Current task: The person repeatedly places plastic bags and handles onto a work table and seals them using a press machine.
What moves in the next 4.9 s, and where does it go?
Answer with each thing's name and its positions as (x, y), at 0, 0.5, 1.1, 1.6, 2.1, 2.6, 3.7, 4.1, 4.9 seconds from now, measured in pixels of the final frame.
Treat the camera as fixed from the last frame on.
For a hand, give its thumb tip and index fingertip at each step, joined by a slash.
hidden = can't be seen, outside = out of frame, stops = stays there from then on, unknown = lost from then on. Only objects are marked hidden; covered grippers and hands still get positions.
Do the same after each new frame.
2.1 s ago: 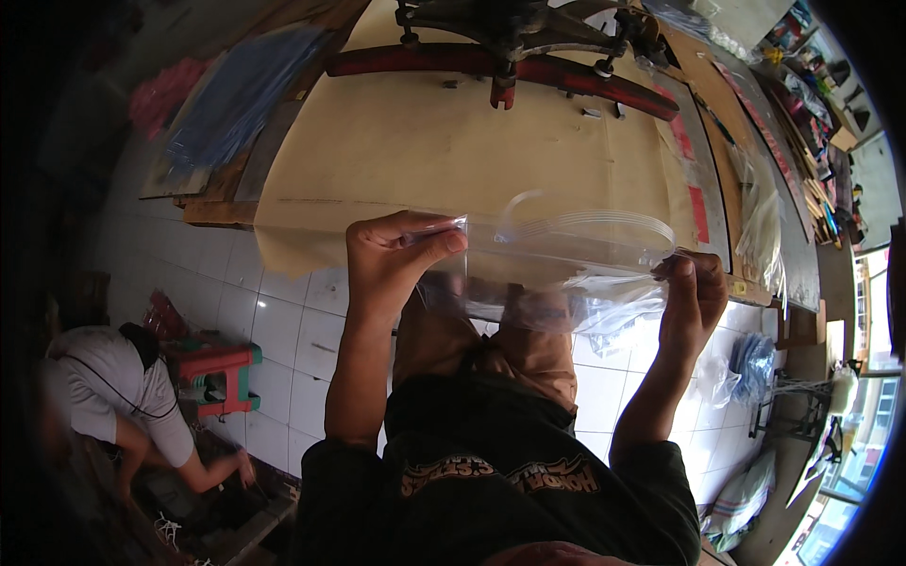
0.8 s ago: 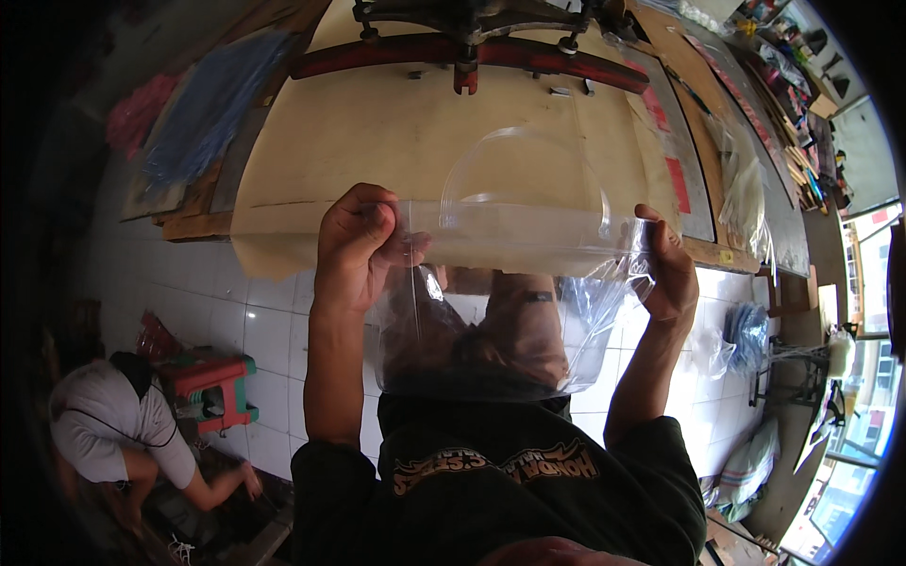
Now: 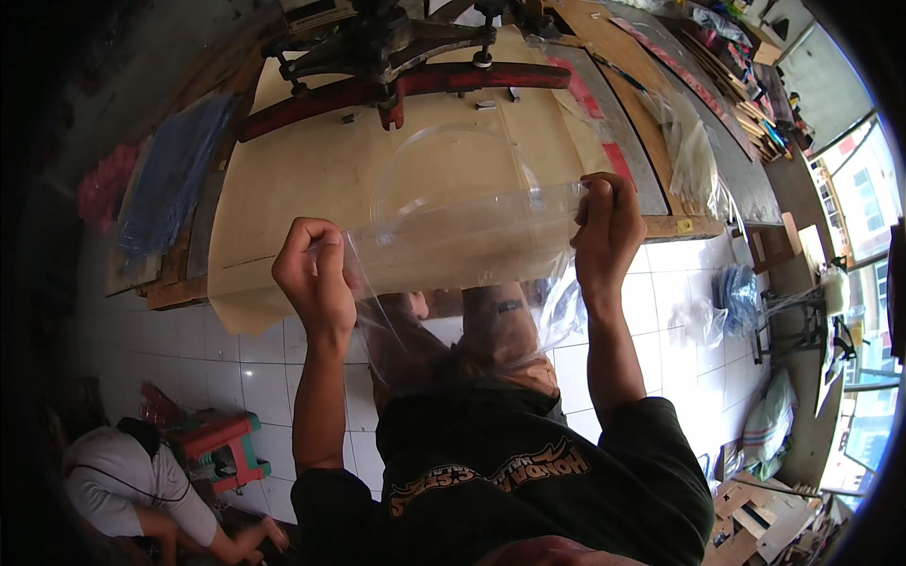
clear plastic bag with loop handles: (470, 286) (499, 288) (682, 319) (642, 322) (612, 286) (605, 280) hidden hidden hidden
clear plastic bag without handles: hidden hidden hidden hidden hidden hidden (176, 166) (174, 162) (274, 232)
left hand: (331, 227)/(338, 239) (412, 289)/(419, 269) (673, 353)/(681, 347) (550, 257)/(578, 216) (542, 240)/(574, 212) (554, 253)/(589, 220) (179, 211)/(176, 198) (128, 177)/(128, 184) (375, 256)/(358, 224)
right hand: (599, 182)/(582, 185) (631, 184)/(612, 178) (624, 387)/(591, 359) (653, 397)/(652, 391) (640, 275)/(634, 271) (609, 352)/(605, 358) (553, 310)/(552, 309) (543, 327)/(535, 310) (329, 145)/(326, 117)

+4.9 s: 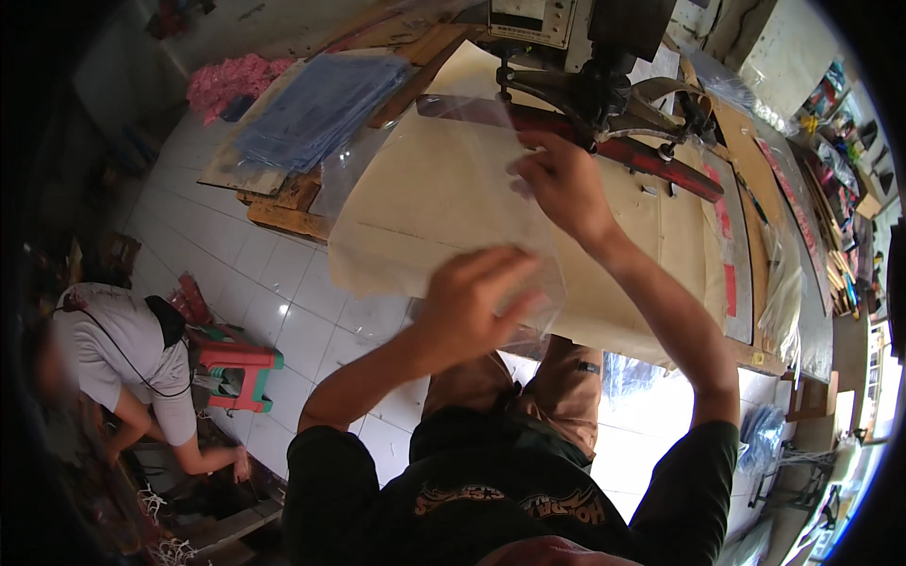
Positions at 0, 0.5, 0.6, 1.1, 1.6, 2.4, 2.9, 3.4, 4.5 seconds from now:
clear plastic bag without handles: (439, 219) (556, 301) (563, 304) (574, 317) (583, 317) (583, 304) (576, 296) (582, 295) (582, 304)
left hand: (532, 288)/(528, 253) (506, 216)/(510, 180) (520, 222)/(526, 187) (519, 220)/(515, 209) (525, 248)/(524, 240) (514, 250)/(531, 231) (499, 255)/(523, 236) (499, 277)/(518, 245) (521, 242)/(526, 227)
right hand: (519, 166)/(522, 137) (680, 265)/(689, 227) (682, 265)/(681, 239) (673, 265)/(671, 257) (675, 305)/(672, 288) (671, 312)/(673, 281) (673, 311)/(671, 280) (658, 345)/(656, 299) (665, 290)/(662, 277)

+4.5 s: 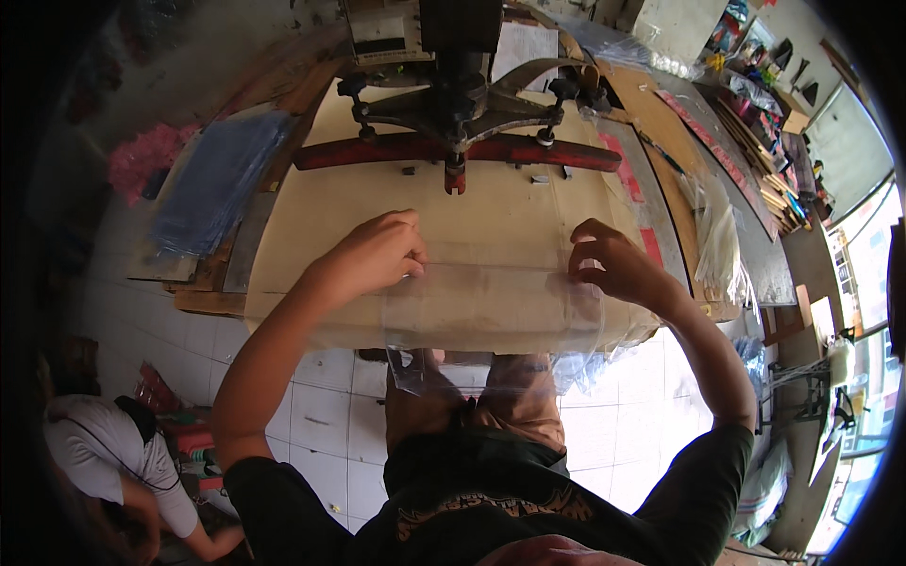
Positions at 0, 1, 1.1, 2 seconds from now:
clear plastic bag without handles: (493, 314) (532, 299) (501, 337) (479, 355)
left hand: (416, 271)/(419, 254) (317, 349)/(326, 328) (385, 461)/(381, 434) (406, 424)/(386, 429)
right hand: (579, 276)/(572, 264) (746, 291)/(729, 268) (681, 375)/(680, 335) (599, 402)/(597, 396)

